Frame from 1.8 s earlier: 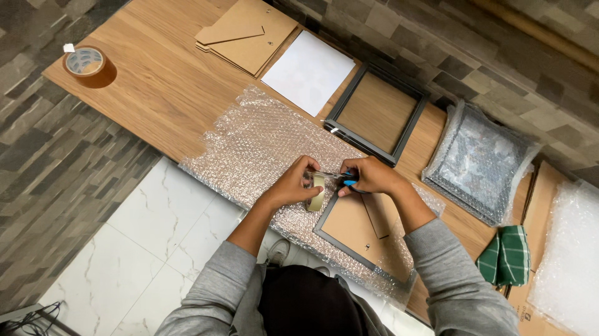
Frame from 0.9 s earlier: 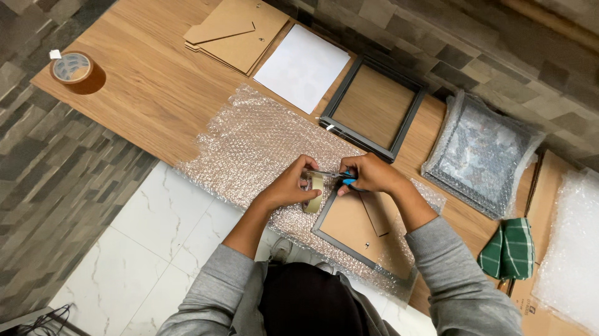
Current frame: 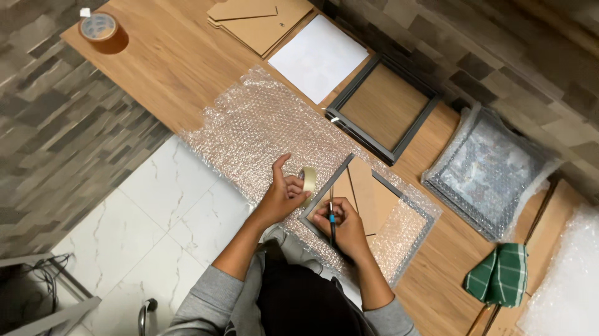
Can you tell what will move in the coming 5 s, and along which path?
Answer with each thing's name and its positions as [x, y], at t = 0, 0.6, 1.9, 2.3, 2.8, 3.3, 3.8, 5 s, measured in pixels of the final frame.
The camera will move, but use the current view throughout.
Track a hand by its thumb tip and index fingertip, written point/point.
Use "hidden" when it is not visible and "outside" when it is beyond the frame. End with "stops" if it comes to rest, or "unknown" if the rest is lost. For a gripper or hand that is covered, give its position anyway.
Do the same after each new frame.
blue-handled scissors: [332, 219] [313, 195] [185, 69] [184, 70] [171, 61] stops
clear tape roll: [308, 181] [265, 153] [169, 63] [168, 67] [175, 63] stops
strip of clear tape: hidden hidden hidden hidden hidden [195, 17] [307, 66] [363, 146]
left hand: [305, 196]/[285, 157] [257, 168]/[226, 129] [153, 64]/[127, 29] [147, 68]/[126, 33] [139, 55]/[126, 23] [176, 42]/[184, 9] [276, 88]/[299, 58] [349, 156]/[362, 143]
right hand: [314, 220]/[326, 204] [289, 203]/[298, 192] [159, 55]/[161, 44] [157, 58]/[162, 49] [149, 41]/[155, 33] [198, 32]/[207, 25] [312, 77]/[323, 71] [368, 146]/[367, 142]

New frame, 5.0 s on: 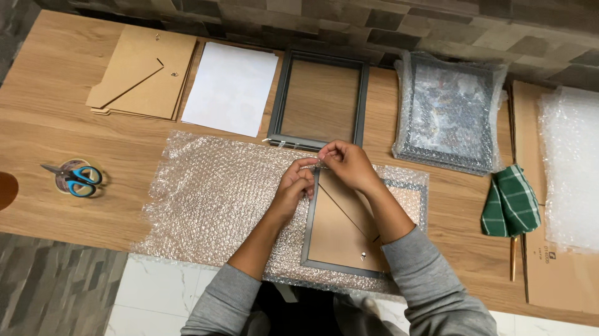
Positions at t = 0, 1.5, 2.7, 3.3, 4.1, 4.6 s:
strip of clear tape: [319, 163] [307, 154] [306, 149] hidden hidden hidden
left hand: [311, 183]/[316, 161] [299, 168]/[305, 155] [300, 173]/[304, 167] [333, 205]/[333, 194] [385, 269]/[398, 243] [373, 265]/[366, 243]
right hand: [323, 160]/[321, 156] [310, 147]/[313, 138] [311, 145]/[320, 142] [442, 152]/[446, 155] [406, 239]/[412, 212] [332, 170]/[335, 167]

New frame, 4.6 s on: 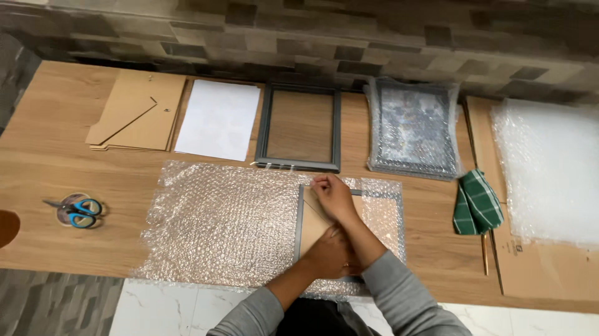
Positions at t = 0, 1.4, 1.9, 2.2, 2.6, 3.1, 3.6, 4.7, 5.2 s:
strip of clear tape: hidden [316, 172] [384, 224] [374, 232] [371, 240] stops
left hand: [357, 266]/[350, 247] [354, 266]/[352, 247] [356, 269]/[369, 239] [369, 265]/[371, 240] [366, 243]/[363, 240] [367, 242]/[365, 243] [365, 244]/[364, 243] [364, 241]/[362, 244] [369, 241]/[364, 244]
right hand: [314, 182]/[316, 179] [322, 168]/[320, 172] [387, 220]/[382, 219] [383, 238]/[378, 236] [378, 244]/[374, 241] [378, 243]/[375, 239] [377, 243]/[374, 239] [376, 249]/[374, 232] [376, 250]/[374, 232]

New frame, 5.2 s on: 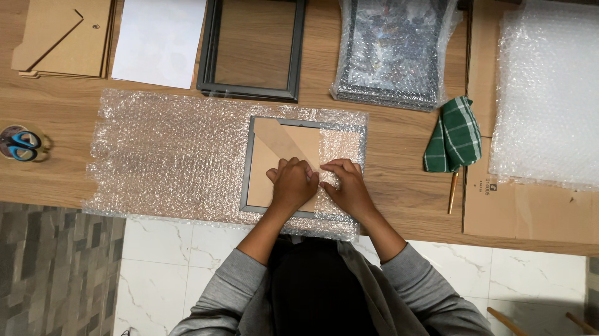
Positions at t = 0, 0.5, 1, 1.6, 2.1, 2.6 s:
left hand: [315, 177]/[310, 180] [315, 177]/[309, 180] [310, 180]/[304, 181] [310, 191]/[315, 174] [325, 211]/[328, 173] [319, 209]/[318, 171]
right hand: [322, 186]/[321, 168] [322, 186]/[321, 168] [324, 187]/[319, 171] [325, 186]/[319, 175] [333, 172]/[340, 133] [330, 175]/[332, 134]

